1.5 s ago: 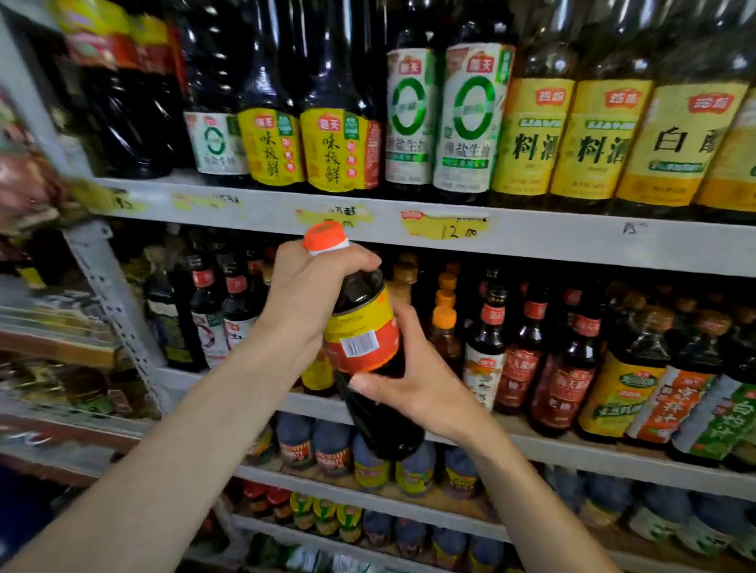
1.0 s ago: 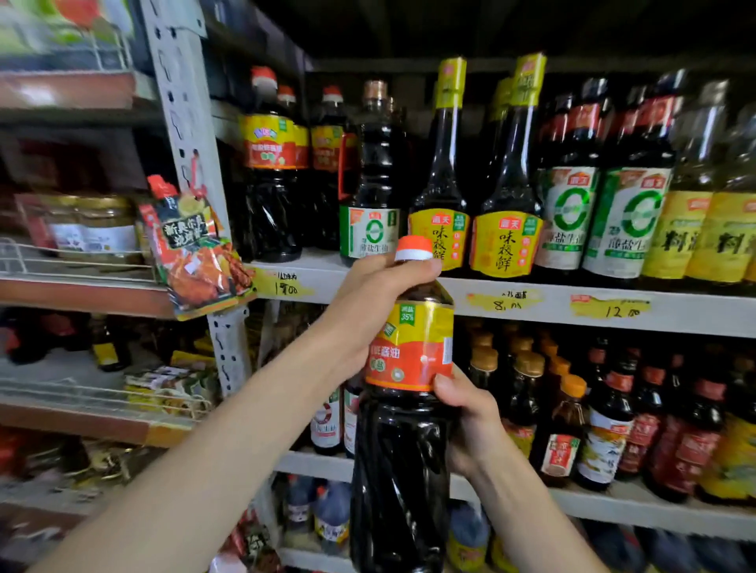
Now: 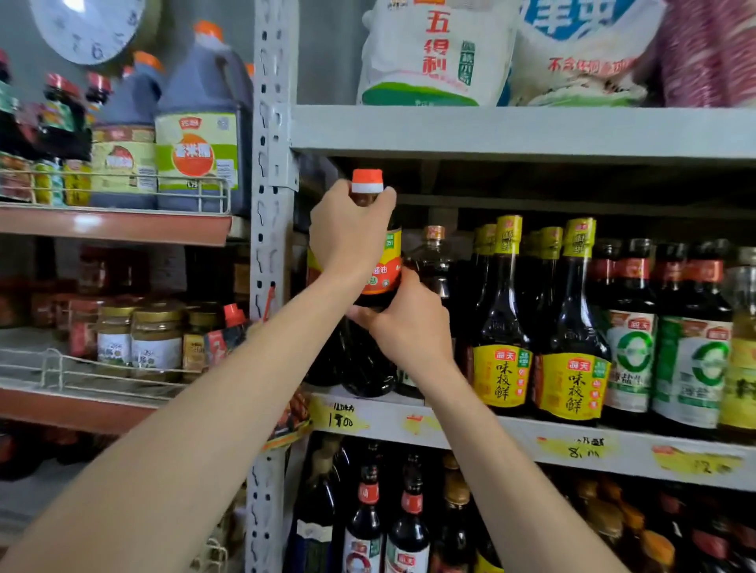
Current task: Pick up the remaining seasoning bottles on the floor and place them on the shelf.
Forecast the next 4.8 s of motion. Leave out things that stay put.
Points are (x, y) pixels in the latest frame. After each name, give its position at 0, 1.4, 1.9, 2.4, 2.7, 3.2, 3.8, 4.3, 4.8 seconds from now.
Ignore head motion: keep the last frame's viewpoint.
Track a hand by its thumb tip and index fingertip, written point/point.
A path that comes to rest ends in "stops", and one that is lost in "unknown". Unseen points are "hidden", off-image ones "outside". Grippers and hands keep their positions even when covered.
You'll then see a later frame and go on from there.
large soy sauce bottle with orange cap: (369, 289) (373, 306) stops
large soy sauce bottle with orange cap: (321, 337) (321, 337) (324, 302) (323, 303) (322, 302) (322, 302) (321, 301) (322, 290) (322, 290)
left hand: (387, 187)/(374, 204) (376, 216)/(374, 228) (324, 236)/(336, 205) (336, 238)/(358, 212) (336, 274)/(351, 234) (328, 274)/(353, 232) (328, 266)/(355, 232) (379, 291)/(372, 291) (548, 432)/(547, 420)
right hand: (342, 306)/(388, 280) (360, 355)/(403, 301) (360, 356)/(403, 303) (362, 355)/(404, 303) (361, 355)/(403, 304) (364, 358)/(402, 303) (363, 355)/(402, 301) (474, 394)/(473, 390) (655, 458)/(637, 441)

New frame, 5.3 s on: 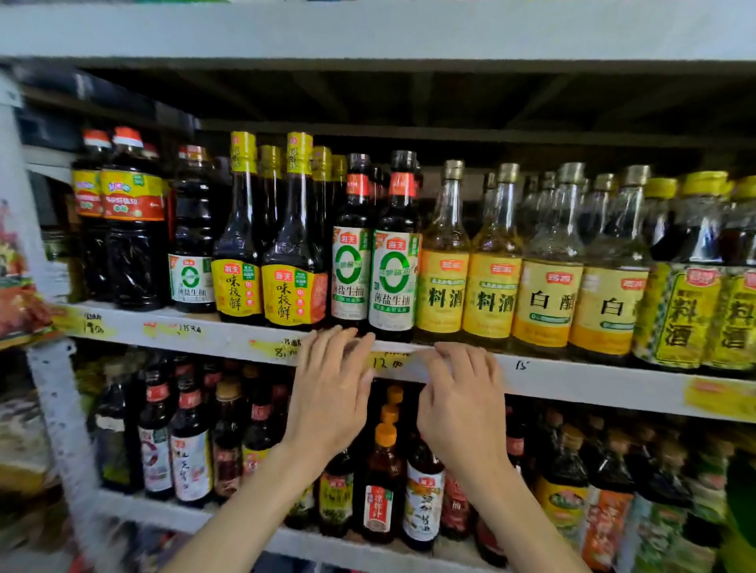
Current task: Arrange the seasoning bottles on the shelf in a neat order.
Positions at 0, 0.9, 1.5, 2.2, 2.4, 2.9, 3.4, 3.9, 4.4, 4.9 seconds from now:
gold-capped cooking wine bottle: (444, 258) (444, 258) (444, 258) (444, 258) (444, 258) (444, 258) (444, 258) (454, 256) (440, 237) (595, 302)
left hand: (363, 366)/(365, 336) (372, 362)/(361, 336) (568, 389)/(559, 358) (601, 390)/(589, 361) (602, 394)/(587, 359) (597, 396)/(584, 350) (473, 202)/(442, 141) (483, 192)/(467, 185) (452, 148)/(453, 172) (643, 169)/(630, 207)
right hand: (439, 383)/(429, 356) (575, 387)/(604, 313) (749, 421)/outside (697, 399)/(712, 326) (694, 392)/(724, 320) (618, 360)/(632, 289) (536, 347)/(536, 327) (516, 334)/(516, 317) (507, 300)/(506, 277) (544, 330)/(601, 254)

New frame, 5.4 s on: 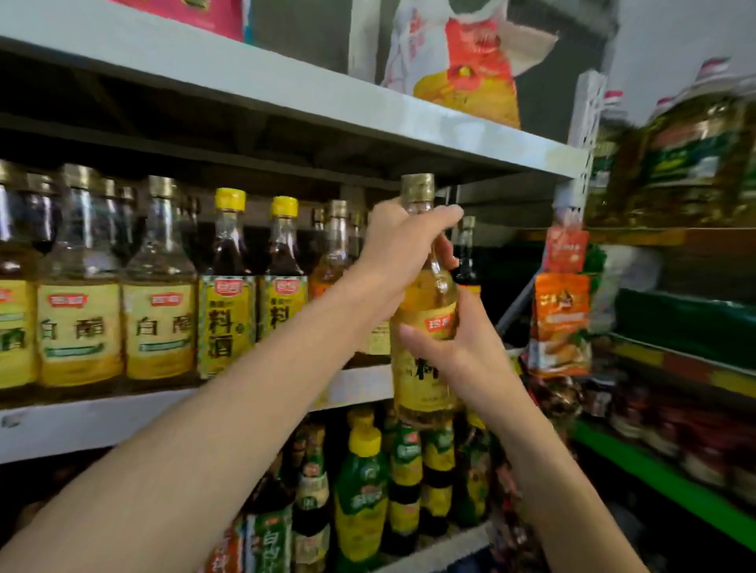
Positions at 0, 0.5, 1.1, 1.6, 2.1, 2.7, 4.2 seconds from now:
gold-capped cooking wine bottle: (424, 307) (511, 274) (490, 289) stops
gold-capped cooking wine bottle: outside outside outside outside outside outside (200, 280)
left hand: (457, 216)/(448, 238) (547, 215)/(534, 219) (435, 277)/(445, 278) (230, 310)/(249, 313) outside outside (250, 117)/(242, 116)
right hand: (389, 325)/(421, 294) (494, 282)/(530, 250) (479, 291)/(509, 267) (454, 313)/(476, 291) (64, 329)/(60, 301) (8, 327)/(1, 295) (141, 332)/(251, 267)

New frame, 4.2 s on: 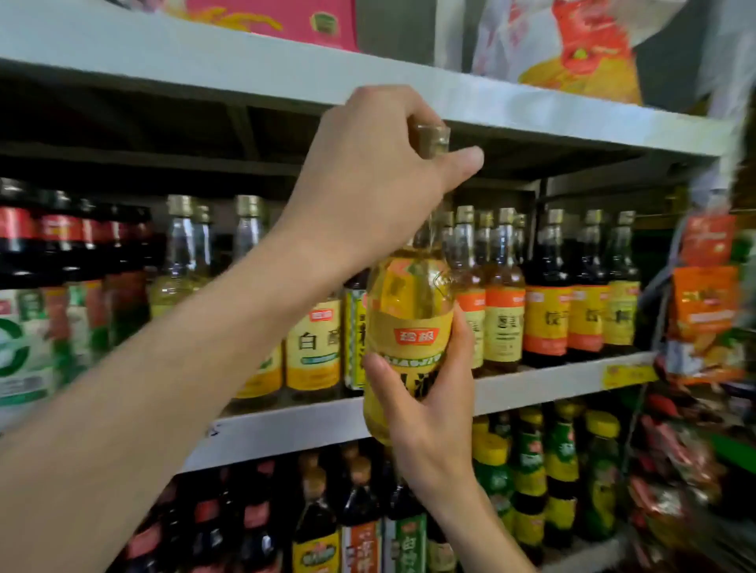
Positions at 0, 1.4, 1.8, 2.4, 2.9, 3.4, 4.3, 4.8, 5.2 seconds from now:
gold-capped cooking wine bottle: (412, 301) (649, 277) (631, 280) (613, 281) (624, 282) (624, 289) stops
left hand: (480, 137)/(452, 136) (678, 208)/(662, 213) (655, 216)/(649, 221) (633, 238)/(624, 202) (579, 268)/(574, 263) (576, 282)/(557, 251) (565, 282)/(561, 243) (547, 303)/(539, 281) (302, 273)/(302, 279)
right hand: (362, 354)/(434, 284) (648, 289)/(680, 268) (631, 291)/(659, 268) (618, 299)/(637, 279) (617, 314)/(646, 286) (572, 261)/(561, 243) (570, 252)/(560, 235) (581, 274)/(586, 250) (419, 274)/(416, 248)

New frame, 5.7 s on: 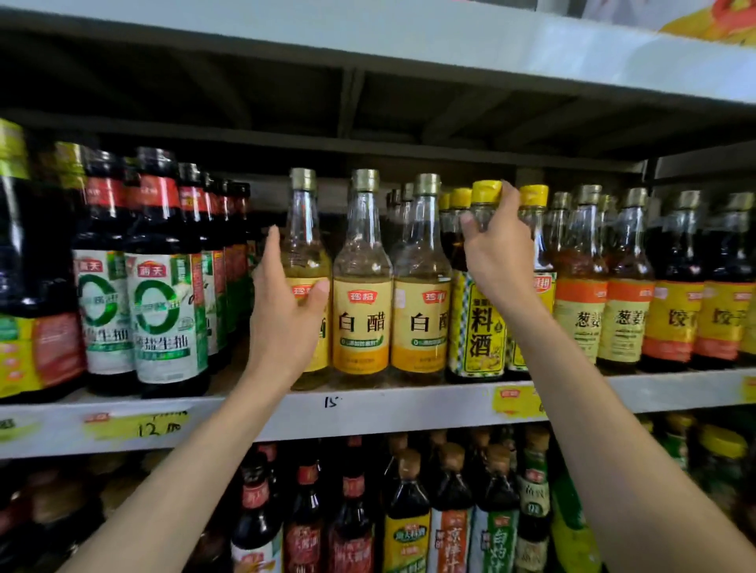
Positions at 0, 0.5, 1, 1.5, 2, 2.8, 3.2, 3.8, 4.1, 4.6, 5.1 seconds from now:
yellow-capped cooking wine bottle with checkered label: (478, 287) (509, 249) (250, 272) (245, 283) (240, 286) (254, 284) (250, 268) (235, 231) (254, 227) stops
yellow-capped cooking wine bottle with checkered label: (537, 278) (537, 278) (537, 278) (537, 278) (537, 278) (519, 287) (545, 270) (239, 276) (248, 281) (245, 281) (235, 286)
left hand: (323, 277)/(272, 222) (323, 275)/(267, 225) (161, 308)/(180, 295) (199, 348)/(206, 308) (198, 357)/(224, 322) (401, 300)/(402, 288) (259, 295)/(256, 269) (205, 291)/(206, 257) (194, 289)/(192, 239) (236, 361)/(200, 276) (198, 342)/(203, 308)
right hand: (465, 210)/(506, 179) (513, 149)/(567, 101) (230, 146)/(282, 111) (222, 195)/(269, 156) (221, 217)/(252, 153) (509, 217)/(550, 178) (537, 177)/(608, 123) (214, 152)/(275, 98) (219, 173)/(268, 123) (218, 183)/(264, 131) (214, 195)/(251, 148)

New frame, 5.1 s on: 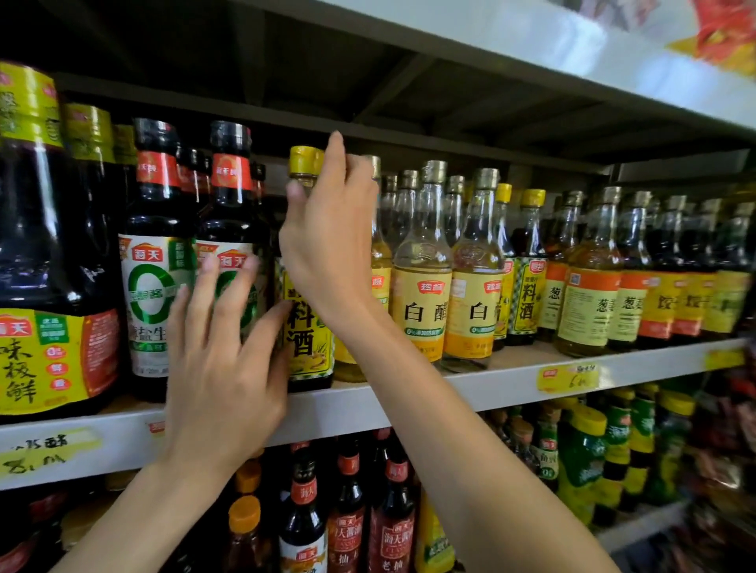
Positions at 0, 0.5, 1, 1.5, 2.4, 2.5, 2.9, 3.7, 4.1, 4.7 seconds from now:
yellow-capped cooking wine bottle with checkered label: (502, 267) (495, 271) (533, 241) (559, 247) (424, 272) (411, 265) (276, 270) (144, 328) (157, 307) (137, 282)
yellow-capped cooking wine bottle with checkered label: (527, 269) (527, 269) (527, 269) (550, 259) (612, 229) (632, 229) (490, 292) (317, 268) (313, 261) (301, 260)
left hand: (274, 337)/(275, 301) (483, 296)/(486, 298) (522, 286)/(502, 279) (617, 271)/(577, 199) (499, 291)/(420, 216) (487, 290)/(400, 209) (337, 304)/(250, 192) (163, 371)/(84, 243) (172, 339)/(107, 226) (152, 310)/(93, 212)
right hand: (297, 180)/(336, 131) (497, 202)/(515, 178) (548, 167)/(576, 142) (641, 126)/(598, 136) (585, 133)/(648, 91) (600, 119)/(670, 58) (461, 132)/(510, 58) (323, 139)/(371, 81) (319, 138)/(356, 82) (298, 146)/(336, 90)

